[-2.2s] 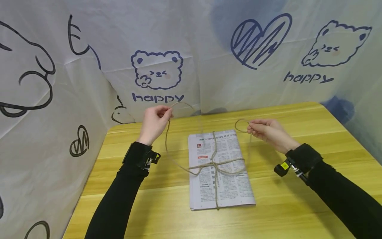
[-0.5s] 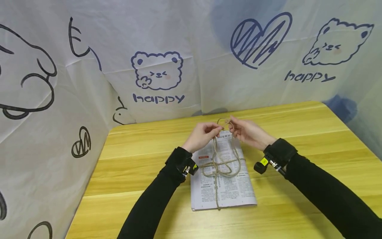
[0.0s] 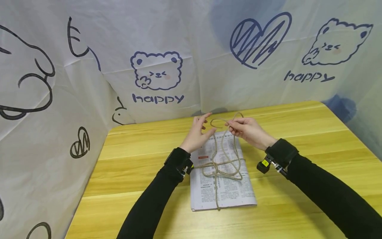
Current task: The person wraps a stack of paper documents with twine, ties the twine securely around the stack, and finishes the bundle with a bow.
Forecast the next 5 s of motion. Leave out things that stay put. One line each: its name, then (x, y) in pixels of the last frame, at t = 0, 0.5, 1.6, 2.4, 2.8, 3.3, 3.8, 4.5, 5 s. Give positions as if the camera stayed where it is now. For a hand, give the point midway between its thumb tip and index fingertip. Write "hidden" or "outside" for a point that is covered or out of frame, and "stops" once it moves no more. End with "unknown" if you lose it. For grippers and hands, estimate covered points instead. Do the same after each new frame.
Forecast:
left hand: (213, 124) (224, 136) (201, 137) (192, 130) (212, 133) (211, 137) (217, 145) (227, 149) (227, 140)

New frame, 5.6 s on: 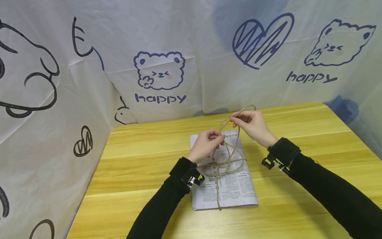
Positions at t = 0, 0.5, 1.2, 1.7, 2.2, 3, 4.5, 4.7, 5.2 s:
left hand: (221, 137) (216, 130) (226, 135) (224, 131) (216, 133) (215, 137) (206, 139) (203, 137) (189, 130)

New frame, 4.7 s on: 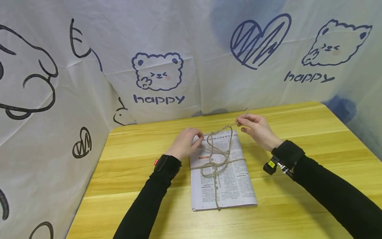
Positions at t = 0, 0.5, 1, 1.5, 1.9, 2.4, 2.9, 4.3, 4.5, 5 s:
left hand: (201, 137) (188, 131) (172, 131) (158, 135) (147, 138) (134, 147) (144, 156) (194, 153) (193, 152) (184, 156)
right hand: (234, 120) (241, 118) (255, 115) (274, 113) (287, 113) (301, 119) (285, 134) (228, 148) (232, 148) (242, 153)

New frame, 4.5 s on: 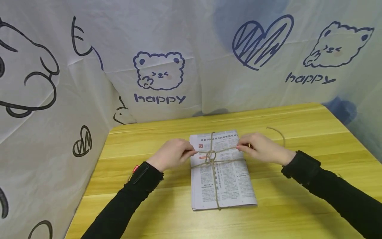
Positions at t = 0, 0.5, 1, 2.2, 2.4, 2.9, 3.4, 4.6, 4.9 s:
left hand: (194, 152) (185, 157) (177, 164) (199, 157) (198, 155) (195, 160) (195, 162) (179, 167) (181, 163)
right hand: (233, 148) (243, 153) (254, 157) (229, 158) (232, 155) (237, 159) (237, 160) (248, 157) (244, 155)

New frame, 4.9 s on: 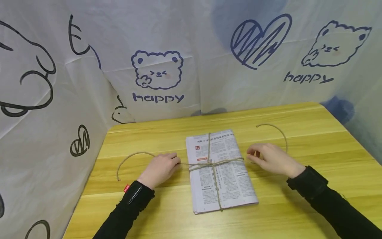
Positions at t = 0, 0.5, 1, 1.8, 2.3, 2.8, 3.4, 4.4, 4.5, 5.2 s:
brown jute twine: (210, 165) (210, 164) (210, 163) (209, 157) stops
left hand: (180, 163) (192, 151) (198, 141) (196, 136) (202, 141) (203, 142) (200, 141) (199, 142) (198, 142) (196, 143)
right hand: (243, 155) (236, 146) (233, 150) (235, 154) (238, 157) (242, 152) (253, 153) (241, 124) (235, 122) (208, 122)

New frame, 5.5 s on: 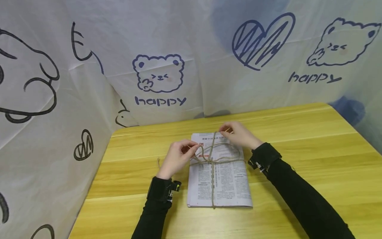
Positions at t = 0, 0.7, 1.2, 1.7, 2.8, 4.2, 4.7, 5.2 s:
left hand: (198, 146) (195, 143) (196, 142) (192, 148) (173, 147) (190, 164) (213, 169) (197, 174)
right hand: (217, 132) (202, 148) (204, 146) (212, 145) (217, 144) stops

